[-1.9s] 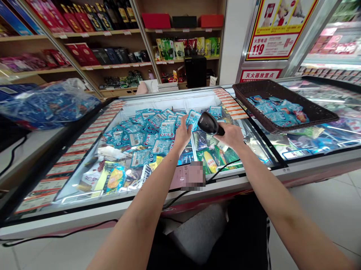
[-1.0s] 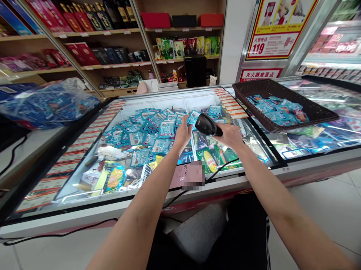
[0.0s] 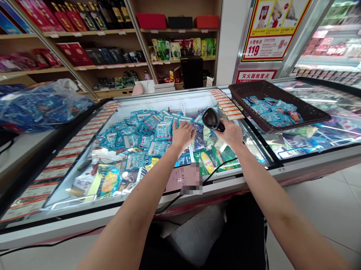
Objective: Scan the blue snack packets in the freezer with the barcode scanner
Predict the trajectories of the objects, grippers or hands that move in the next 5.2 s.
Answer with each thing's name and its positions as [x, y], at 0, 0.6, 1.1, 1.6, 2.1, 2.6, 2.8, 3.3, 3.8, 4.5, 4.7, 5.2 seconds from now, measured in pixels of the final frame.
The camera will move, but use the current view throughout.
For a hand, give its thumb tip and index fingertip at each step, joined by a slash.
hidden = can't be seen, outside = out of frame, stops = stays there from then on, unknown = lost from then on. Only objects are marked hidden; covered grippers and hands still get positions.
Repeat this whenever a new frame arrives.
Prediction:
black barcode scanner: [213, 120] [216, 117] [215, 118] [214, 118] [208, 123] [207, 124] [207, 124] [207, 124] [212, 119] [228, 113] stops
blue snack packet: [200, 120] [200, 120] [200, 120] [199, 121] [193, 118] [193, 118] [193, 117] [193, 118] [190, 120] [195, 120] stops
left hand: [196, 131]/[197, 129] [193, 127]/[198, 124] [202, 124]/[199, 125] [203, 126]/[192, 120] [189, 123]/[188, 115] [189, 123]/[188, 115] [189, 123]/[188, 115] [189, 123]/[188, 115] [189, 123]/[187, 111] [200, 126]/[199, 127] [205, 124]/[201, 129] [218, 130]/[209, 127]
right hand: [215, 130]/[219, 123] [218, 127]/[222, 122] [218, 127]/[222, 121] [217, 128]/[221, 122] [213, 133]/[214, 126] [212, 133]/[213, 126] [212, 133]/[214, 127] [212, 134]/[214, 127] [216, 129]/[219, 123] [227, 122]/[233, 120] stops

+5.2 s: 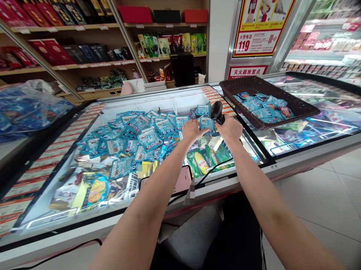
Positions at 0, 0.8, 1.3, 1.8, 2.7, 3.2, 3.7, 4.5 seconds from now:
black barcode scanner: [217, 113] [203, 118] [200, 120] [199, 121] [203, 118] [207, 114] [215, 111] [220, 110]
blue snack packet: [206, 124] [189, 115] [187, 113] [187, 113] [187, 113] [179, 118] [173, 118] [178, 118]
left hand: [210, 130]/[200, 127] [186, 122]/[184, 116] [184, 121]/[184, 119] [185, 121]/[185, 119] [186, 121]/[183, 117] [177, 122]/[173, 114] [183, 125]/[186, 124] [203, 118]/[202, 117]
right hand: [217, 122]/[224, 119] [208, 128]/[211, 120] [205, 131]/[208, 122] [205, 131]/[207, 123] [207, 129]/[210, 121] [210, 125]/[214, 118] [215, 121]/[221, 118] [219, 119]/[224, 117]

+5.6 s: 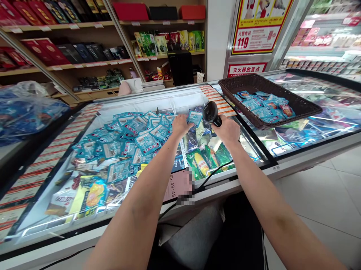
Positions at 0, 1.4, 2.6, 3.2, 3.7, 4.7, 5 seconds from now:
black barcode scanner: [212, 114] [194, 127] [193, 128] [193, 128] [193, 128] [179, 132] [175, 135]
blue snack packet: [195, 117] [187, 113] [186, 114] [186, 114] [186, 113] [168, 119] [165, 125]
left hand: [193, 124]/[189, 119] [183, 121]/[184, 122] [183, 121]/[183, 122] [183, 121]/[182, 124] [183, 121]/[182, 124] [166, 126]/[160, 114] [162, 129]/[166, 127]
right hand: [213, 124]/[218, 119] [204, 133]/[208, 124] [204, 133]/[207, 124] [204, 134]/[206, 125] [204, 133]/[207, 125] [201, 136]/[201, 128] [199, 140]/[199, 129]

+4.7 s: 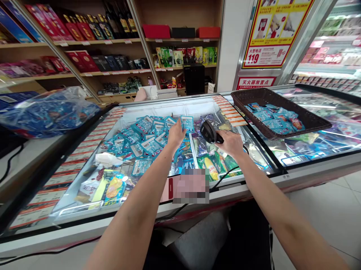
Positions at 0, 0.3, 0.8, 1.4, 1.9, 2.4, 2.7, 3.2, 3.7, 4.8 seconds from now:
black barcode scanner: [210, 133] [206, 136] [203, 142] [190, 172] stops
blue snack packet: [187, 124] [185, 128] [183, 132] [183, 132] [183, 132] [183, 132] [183, 132] hidden hidden hidden
left hand: [184, 129]/[180, 119] [182, 132]/[184, 131] [181, 140]/[182, 129] [171, 153]/[169, 137] [168, 155]/[162, 131] [160, 161]/[158, 132] [168, 165]/[164, 140] [133, 154]/[147, 188] [131, 141]/[148, 187] [176, 183]/[175, 174]
right hand: [216, 140]/[216, 133] [214, 144]/[214, 134] [213, 149]/[213, 131] [211, 146]/[213, 130] [211, 151]/[208, 128] [204, 152]/[198, 124] [203, 155]/[201, 131] [203, 148]/[199, 182] [217, 126]/[207, 172] [218, 138]/[200, 168]

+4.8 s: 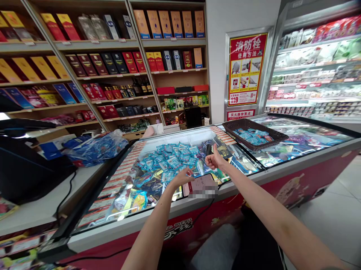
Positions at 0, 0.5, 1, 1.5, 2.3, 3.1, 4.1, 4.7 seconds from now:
black barcode scanner: [210, 150] [208, 152] [188, 149] [170, 144] [181, 146] [185, 145] [191, 147] [190, 151]
blue snack packet: hidden hidden hidden [191, 162] [195, 159] [204, 146] [202, 145] [201, 145]
left hand: [195, 179]/[193, 175] [194, 172]/[191, 170] [197, 154]/[199, 156] [176, 153]/[172, 154] [181, 156]/[179, 155] [183, 154]/[182, 152] [188, 155]/[188, 152] [188, 158]/[187, 155]
right hand: [217, 146]/[209, 163] [210, 154]/[214, 154] [196, 160]/[200, 154] [194, 160]/[197, 159] [198, 158]/[199, 155] [206, 149]/[209, 145] stops

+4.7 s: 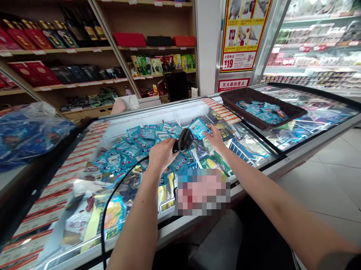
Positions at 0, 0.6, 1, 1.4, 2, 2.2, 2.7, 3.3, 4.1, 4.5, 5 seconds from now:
blue snack packet: [199, 128] [199, 129] [209, 126] [219, 130] [219, 130] [219, 130] [219, 130] [219, 130] hidden hidden hidden
blue snack packet: hidden hidden [191, 131] [191, 131] [191, 131] [191, 131] [194, 131] [199, 133] [203, 126] stops
right hand: [203, 133]/[204, 129] [203, 133]/[204, 129] [213, 129]/[215, 124] [223, 127]/[228, 120] [200, 134]/[203, 136] [196, 138]/[196, 131] [198, 137]/[197, 134] [204, 134]/[203, 135] [210, 127]/[210, 124] stops

